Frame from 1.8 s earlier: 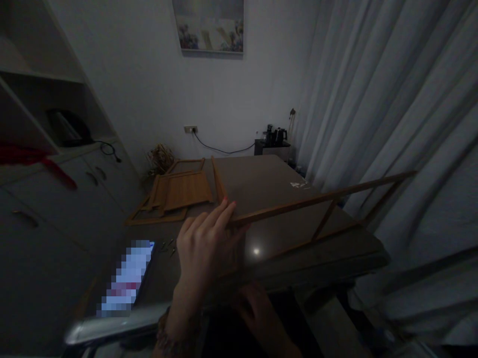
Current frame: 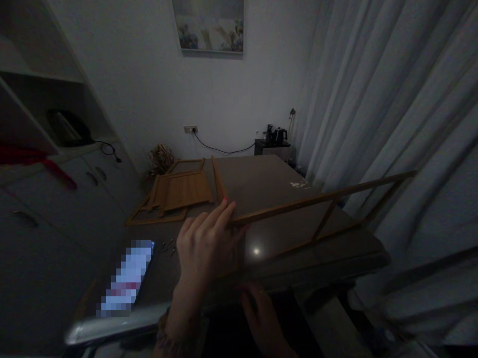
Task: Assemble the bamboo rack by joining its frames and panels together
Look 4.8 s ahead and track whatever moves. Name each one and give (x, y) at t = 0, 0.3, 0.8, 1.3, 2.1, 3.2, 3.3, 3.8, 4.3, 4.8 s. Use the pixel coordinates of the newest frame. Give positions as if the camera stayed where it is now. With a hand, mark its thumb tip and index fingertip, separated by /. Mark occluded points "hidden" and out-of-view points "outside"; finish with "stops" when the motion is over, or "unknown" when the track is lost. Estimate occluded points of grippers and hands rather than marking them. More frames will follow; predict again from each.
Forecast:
right hand: (245, 295)/(237, 289) (249, 296)/(240, 290) (248, 295)/(239, 290) (248, 295)/(240, 290) (245, 296)/(236, 290) (242, 302)/(232, 292) (241, 302)/(232, 296) (237, 302)/(233, 296) (236, 301)/(233, 296) (240, 299)/(235, 295)

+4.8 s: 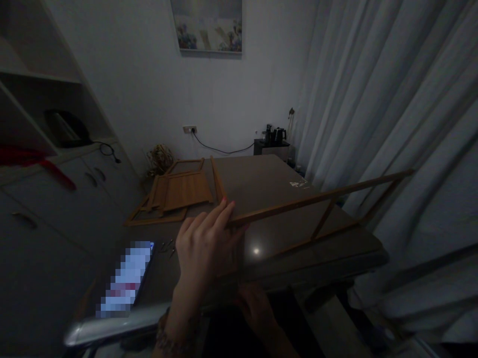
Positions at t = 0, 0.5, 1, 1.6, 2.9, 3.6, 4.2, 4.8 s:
right hand: (240, 298)/(235, 295) (247, 289)/(242, 281) (241, 296)/(236, 291) (240, 291)/(237, 282) (242, 294)/(234, 283) (241, 296)/(234, 291) (242, 290)/(235, 276) (235, 304)/(230, 294)

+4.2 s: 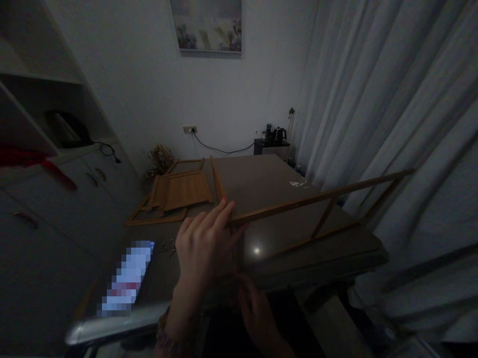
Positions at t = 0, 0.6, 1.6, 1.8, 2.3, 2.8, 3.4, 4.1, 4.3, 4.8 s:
right hand: (242, 289)/(235, 275) (235, 303)/(230, 293) (244, 294)/(236, 283) (245, 293)/(238, 285) (243, 293)/(245, 299) (242, 288)/(242, 299) (239, 290)/(239, 285) (238, 298)/(234, 291) (240, 294)/(234, 287) (244, 291)/(234, 281)

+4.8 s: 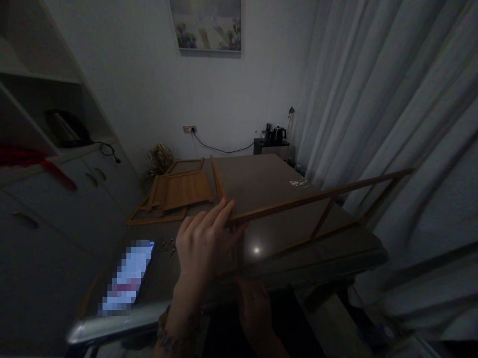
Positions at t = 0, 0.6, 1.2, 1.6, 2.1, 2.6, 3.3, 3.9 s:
right hand: (245, 290)/(234, 281) (239, 288)/(241, 274) (242, 284)/(242, 279) (239, 287)/(240, 286) (239, 289)/(240, 276) (242, 285)/(244, 274) (240, 289)/(239, 279) (251, 281)/(242, 290)

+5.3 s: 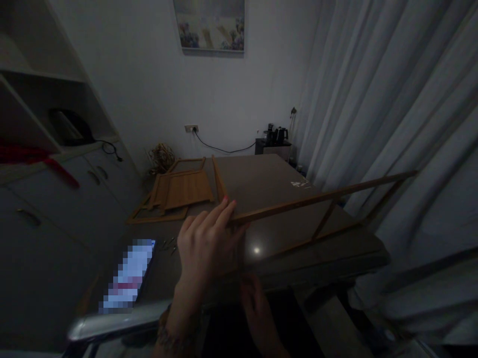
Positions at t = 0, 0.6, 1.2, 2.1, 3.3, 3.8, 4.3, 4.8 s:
right hand: (244, 285)/(241, 277) (240, 287)/(245, 279) (239, 288)/(239, 282) (245, 285)/(242, 291) (243, 287)/(243, 278) (242, 287)/(245, 275) (246, 281)/(247, 286) (255, 290)/(243, 288)

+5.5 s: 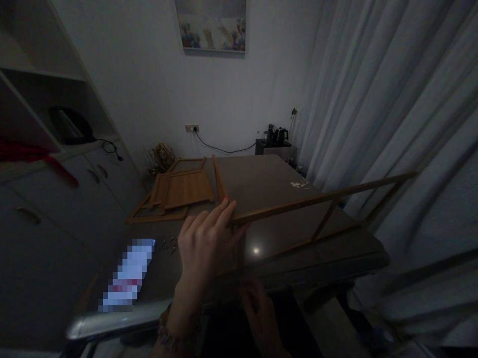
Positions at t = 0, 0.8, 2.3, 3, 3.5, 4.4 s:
right hand: (242, 291)/(241, 283) (246, 290)/(242, 282) (237, 295)/(241, 280) (243, 288)/(243, 285) (246, 288)/(242, 283) (242, 294)/(239, 295)

